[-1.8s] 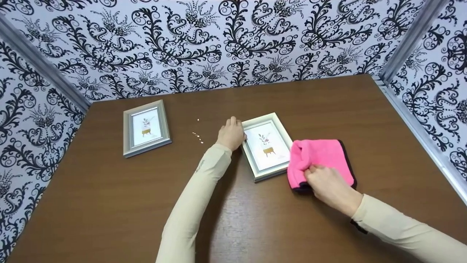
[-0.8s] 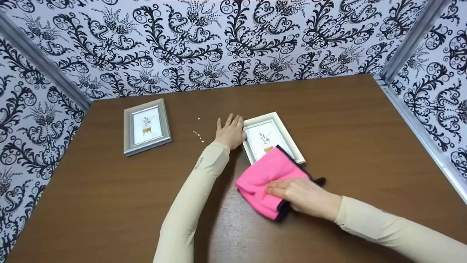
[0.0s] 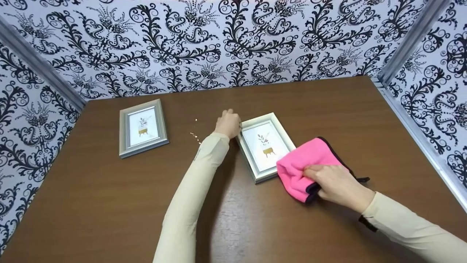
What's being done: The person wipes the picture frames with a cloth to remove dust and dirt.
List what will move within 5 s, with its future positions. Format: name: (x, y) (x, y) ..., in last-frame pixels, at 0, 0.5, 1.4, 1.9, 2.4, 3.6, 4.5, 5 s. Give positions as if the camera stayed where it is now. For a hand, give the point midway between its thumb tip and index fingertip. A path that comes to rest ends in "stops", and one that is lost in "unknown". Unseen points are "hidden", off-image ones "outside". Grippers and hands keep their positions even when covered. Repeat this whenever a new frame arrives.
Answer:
pink cloth with black trim: (310, 167) (276, 159) (263, 161) (254, 147) (260, 164) (259, 160) (261, 158) (254, 139)
right hand: (314, 180) (276, 170) (259, 179) (248, 166) (257, 181) (254, 177) (245, 191) (241, 168)

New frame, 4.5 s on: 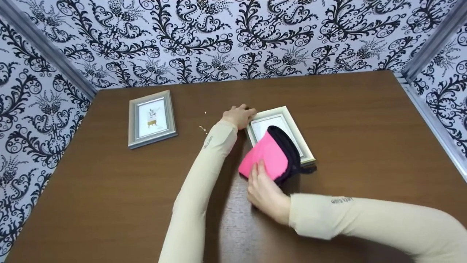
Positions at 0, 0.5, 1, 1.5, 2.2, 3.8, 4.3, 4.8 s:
pink cloth with black trim: (271, 156) (264, 135) (272, 162) (267, 135) (302, 112) (279, 126) (279, 121) (272, 111)
cream picture frame: (277, 139) (277, 139) (276, 139) (277, 141) (277, 140) (285, 156) (285, 155) (289, 157)
left hand: (257, 117) (256, 118) (256, 118) (244, 127) (274, 173) (270, 180) stops
right hand: (253, 189) (249, 165) (263, 186) (272, 146) (308, 118) (277, 140) (276, 127) (270, 127)

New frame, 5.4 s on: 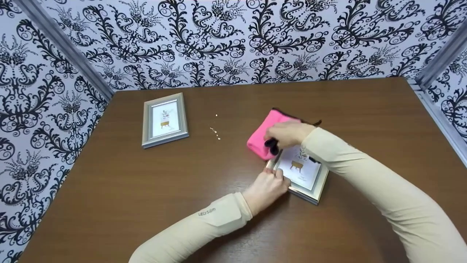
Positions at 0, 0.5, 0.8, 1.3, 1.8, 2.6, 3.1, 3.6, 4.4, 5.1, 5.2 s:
pink cloth with black trim: (271, 133) (286, 117) (271, 135) (297, 110) (318, 115) (367, 107) (368, 108) (362, 109) (290, 120) (284, 118) (285, 117)
cream picture frame: (300, 162) (301, 163) (301, 161) (302, 161) (302, 144) (329, 109) (340, 108) stops
gray-beige picture frame: (165, 120) (165, 120) (165, 120) (165, 120) (165, 120) (165, 120) (165, 120) (165, 120) (166, 119) (174, 125) (176, 125)
left hand: (281, 181) (281, 182) (281, 181) (280, 182) (286, 167) (322, 140) (340, 143) (248, 135) (156, 145) (173, 149) (176, 149)
right hand: (275, 151) (285, 134) (274, 151) (296, 120) (333, 114) (379, 111) (380, 113) (373, 112) (300, 119) (293, 119) (294, 117)

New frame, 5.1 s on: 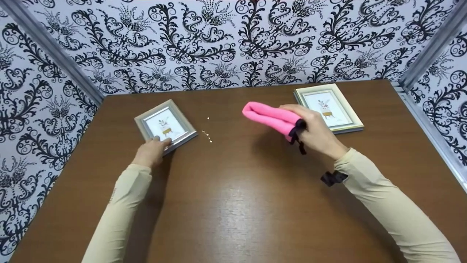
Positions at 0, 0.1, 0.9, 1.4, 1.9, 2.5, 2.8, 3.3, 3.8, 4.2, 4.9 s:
pink cloth with black trim: (274, 120) (275, 119) (290, 117) (295, 116) (278, 116) (275, 124) (246, 127) (273, 124) (266, 124) (251, 130) (280, 132)
gray-beige picture frame: (166, 128) (167, 128) (219, 137) (252, 151) (271, 165) stops
left hand: (165, 152) (168, 153) (214, 167) (244, 184) (261, 196) (251, 191) stops
right hand: (282, 120) (284, 119) (300, 116) (306, 115) (289, 118) (270, 136) (249, 138) (270, 133) (259, 137) (256, 141) (280, 146)

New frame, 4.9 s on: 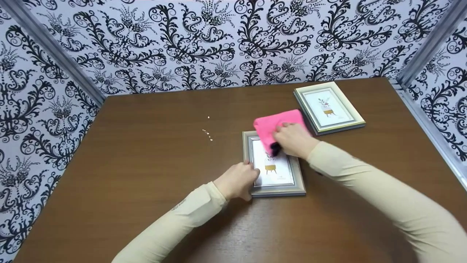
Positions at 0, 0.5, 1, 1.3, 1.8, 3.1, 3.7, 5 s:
pink cloth with black trim: (279, 129) (251, 133) (286, 126) (284, 117) (295, 141) (295, 138) (303, 168) (293, 135)
right hand: (279, 143) (259, 145) (288, 133) (286, 127) (296, 156) (296, 152) (309, 180) (291, 150)

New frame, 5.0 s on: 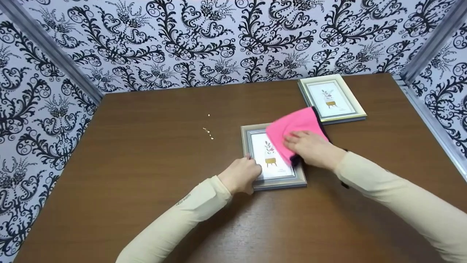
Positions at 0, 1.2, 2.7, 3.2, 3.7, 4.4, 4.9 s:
pink cloth with black trim: (296, 133) (296, 130) (289, 132) (280, 133) (287, 138) (298, 141) (280, 148)
gray-beige picture frame: (272, 156) (273, 156) (277, 154) (284, 153) stops
left hand: (252, 185) (253, 185) (259, 182) (266, 181) (267, 185) stops
right hand: (294, 148) (285, 142) (282, 147) (274, 150) (290, 154) (288, 159) (282, 163)

